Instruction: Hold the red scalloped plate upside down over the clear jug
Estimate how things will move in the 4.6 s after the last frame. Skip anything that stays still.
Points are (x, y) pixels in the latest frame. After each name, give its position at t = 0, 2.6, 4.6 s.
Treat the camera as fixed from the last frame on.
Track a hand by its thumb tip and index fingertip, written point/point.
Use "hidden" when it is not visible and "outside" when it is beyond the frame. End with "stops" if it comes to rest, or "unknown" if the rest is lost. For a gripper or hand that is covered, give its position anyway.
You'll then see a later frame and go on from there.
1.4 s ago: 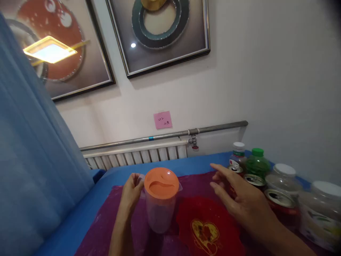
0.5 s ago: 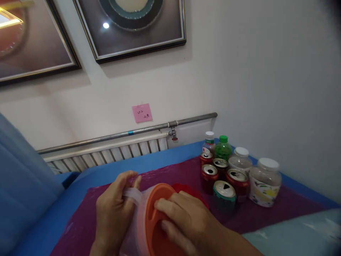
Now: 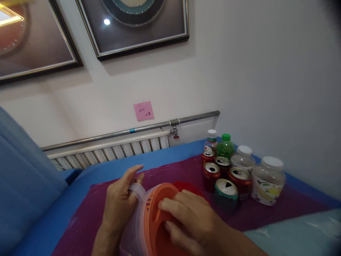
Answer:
clear plastic jug: (133, 231) (122, 193) (142, 201)
orange jug lid: (159, 220) outside outside
red scalloped plate: (188, 188) (182, 213) (174, 155)
left hand: (142, 177)/(144, 167) (101, 169)/(98, 164) (127, 173)/(128, 168)
right hand: (170, 218)/(159, 211) (200, 199)/(194, 193) (193, 155)/(189, 148)

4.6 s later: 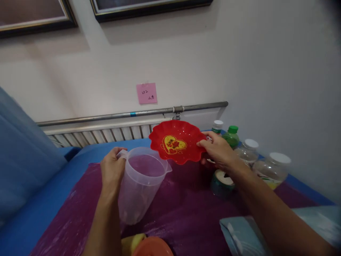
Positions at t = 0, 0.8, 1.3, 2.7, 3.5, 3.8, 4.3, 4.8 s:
clear plastic jug: (141, 183) (150, 187) (161, 184) (154, 184) stops
red scalloped plate: (177, 142) (159, 134) (166, 142) (154, 167) (147, 145) stops
left hand: (126, 156)/(128, 151) (137, 155)/(136, 154) (146, 155)/(140, 155) (130, 167)/(131, 145) (135, 152)/(132, 145) (136, 156)/(134, 147) (139, 160)/(135, 150) (139, 159)/(136, 150)
right hand: (198, 144)/(195, 136) (186, 138)/(182, 118) (199, 156)/(199, 131) (187, 161)/(182, 138) (173, 158)/(168, 150) (173, 159)/(169, 151) (171, 162)/(168, 151) (171, 161)/(168, 152)

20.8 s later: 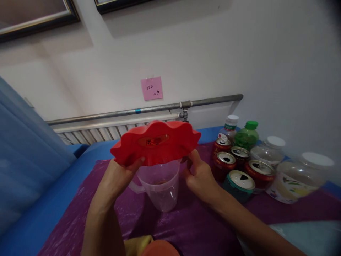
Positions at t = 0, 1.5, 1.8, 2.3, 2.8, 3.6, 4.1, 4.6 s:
right hand: (188, 170)/(179, 156) (186, 170)/(179, 155) (186, 169)/(179, 154) (187, 169)/(179, 153) (185, 168)/(179, 154) (187, 167)/(181, 157) (187, 166)/(182, 161) (185, 158)/(180, 150)

